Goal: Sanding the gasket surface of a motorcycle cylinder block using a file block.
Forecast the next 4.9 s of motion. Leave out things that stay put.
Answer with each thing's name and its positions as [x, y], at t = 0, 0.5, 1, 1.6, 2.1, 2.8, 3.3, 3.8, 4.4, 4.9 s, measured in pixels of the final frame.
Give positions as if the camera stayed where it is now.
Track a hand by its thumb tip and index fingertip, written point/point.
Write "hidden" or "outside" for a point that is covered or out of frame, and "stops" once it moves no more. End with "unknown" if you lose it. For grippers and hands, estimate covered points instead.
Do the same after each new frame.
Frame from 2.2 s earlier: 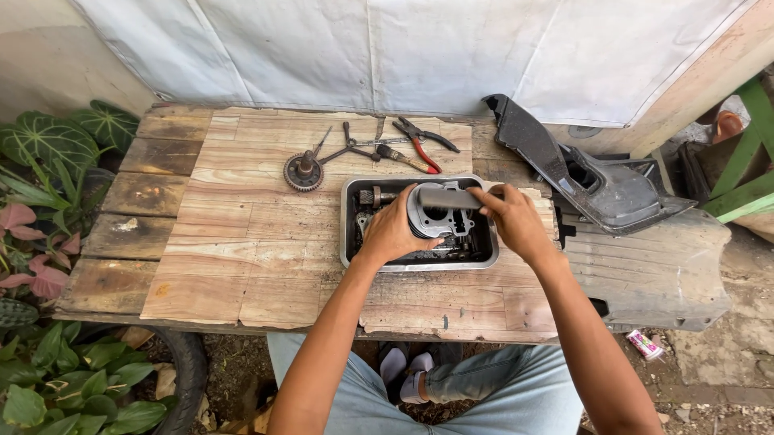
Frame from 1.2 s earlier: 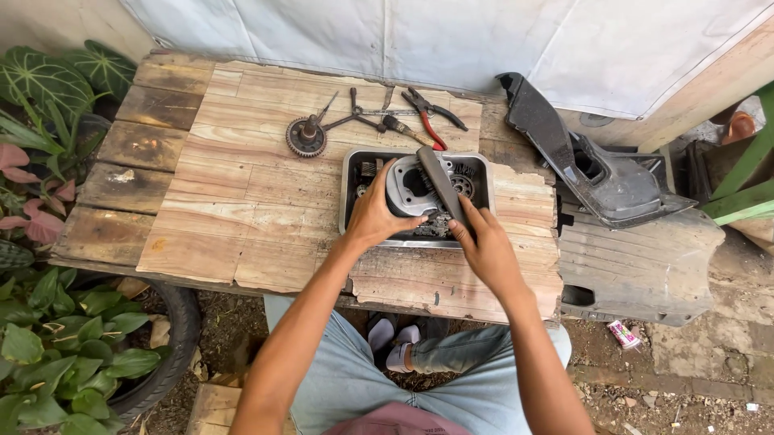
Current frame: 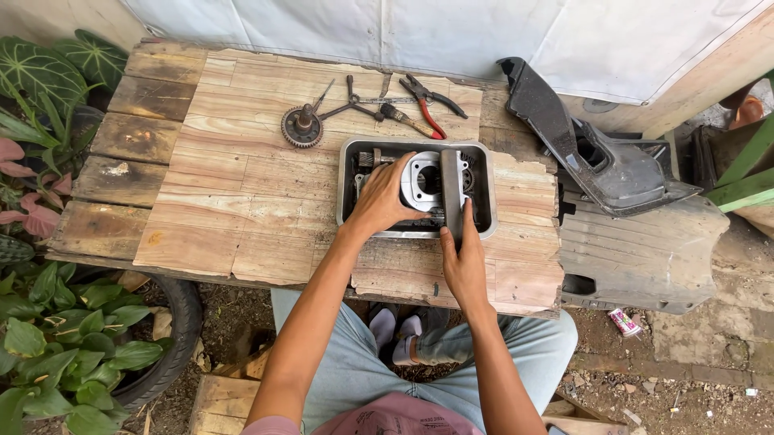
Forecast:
dark gray rectangular file block: [452, 193] [450, 192] [430, 198] [428, 201] [437, 199] [427, 207] [429, 210] [433, 187] [433, 177] [432, 200]
left hand: [428, 217]/[413, 154] [421, 217]/[412, 155] [422, 222]/[411, 157] [407, 183]/[413, 157] [402, 181]/[413, 158] [401, 186]/[416, 161] [404, 163]/[411, 162] [413, 172]/[417, 163] [409, 160]/[409, 173] [406, 160]/[407, 179]
right hand: [442, 229]/[467, 197] [435, 228]/[461, 198] [421, 234]/[439, 201] [419, 238]/[437, 207] [424, 234]/[447, 206] [412, 243]/[433, 212] [418, 246]/[438, 214] [423, 224]/[442, 192] [427, 215]/[443, 184] [428, 232]/[444, 203]

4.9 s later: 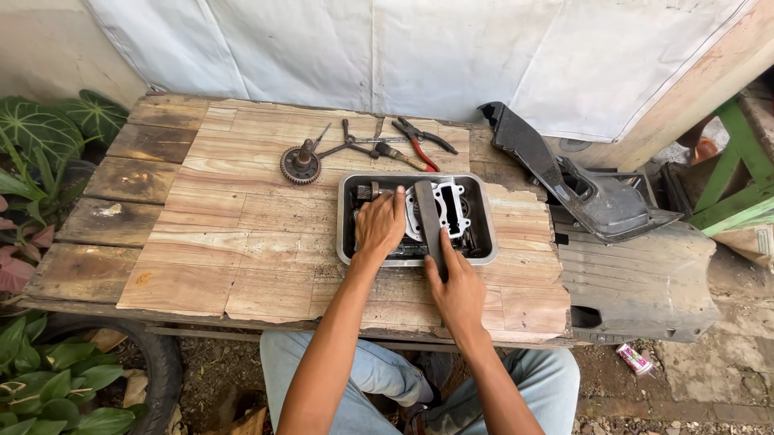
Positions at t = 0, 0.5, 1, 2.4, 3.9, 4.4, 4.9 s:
dark gray rectangular file block: [429, 226] [431, 196] [424, 203] [433, 199] [420, 217] [430, 220] [437, 217]
right hand: [428, 259]/[441, 229] [428, 230]/[442, 202] [425, 237]/[437, 210] [430, 232]/[445, 203] [422, 251]/[434, 221] [428, 252]/[442, 227] [434, 248]/[449, 223]

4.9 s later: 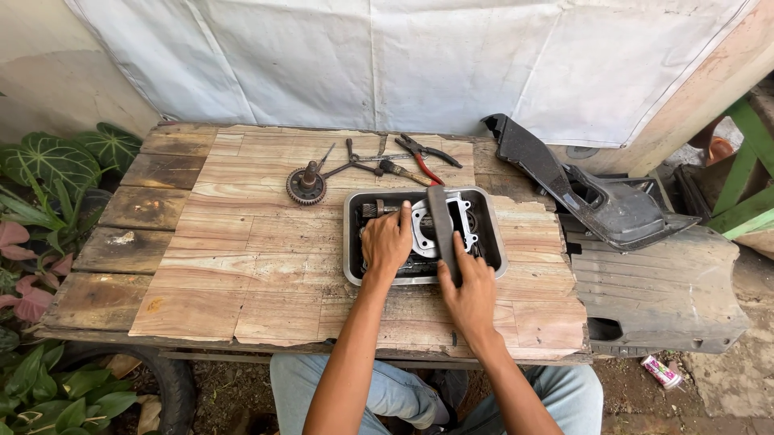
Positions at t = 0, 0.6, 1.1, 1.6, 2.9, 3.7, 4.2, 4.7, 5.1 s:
dark gray rectangular file block: [444, 231] [441, 236] [448, 234] [436, 230] [438, 238] [449, 238] [472, 237] [473, 236] [466, 236]
right hand: [443, 262]/[456, 236] [440, 270]/[453, 242] [445, 270]/[460, 240] [437, 263]/[450, 233] [439, 273]/[451, 243] [449, 269]/[461, 241] [468, 270]/[482, 240] [470, 268]/[484, 238] [464, 270]/[478, 239]

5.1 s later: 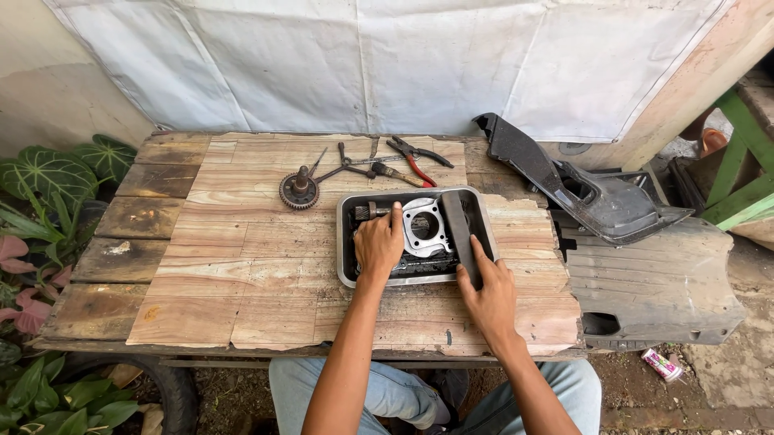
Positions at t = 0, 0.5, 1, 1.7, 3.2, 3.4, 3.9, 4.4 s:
dark gray rectangular file block: [460, 236] [453, 234] [454, 236] [457, 240] [471, 206] [468, 205] [468, 210] [442, 218]
right hand: [458, 269]/[471, 238] [453, 270]/[464, 238] [455, 269]/[466, 238] [455, 275]/[469, 243] [444, 237]/[478, 206] [446, 237]/[475, 205] [459, 242]/[478, 214] [440, 250]/[451, 222]

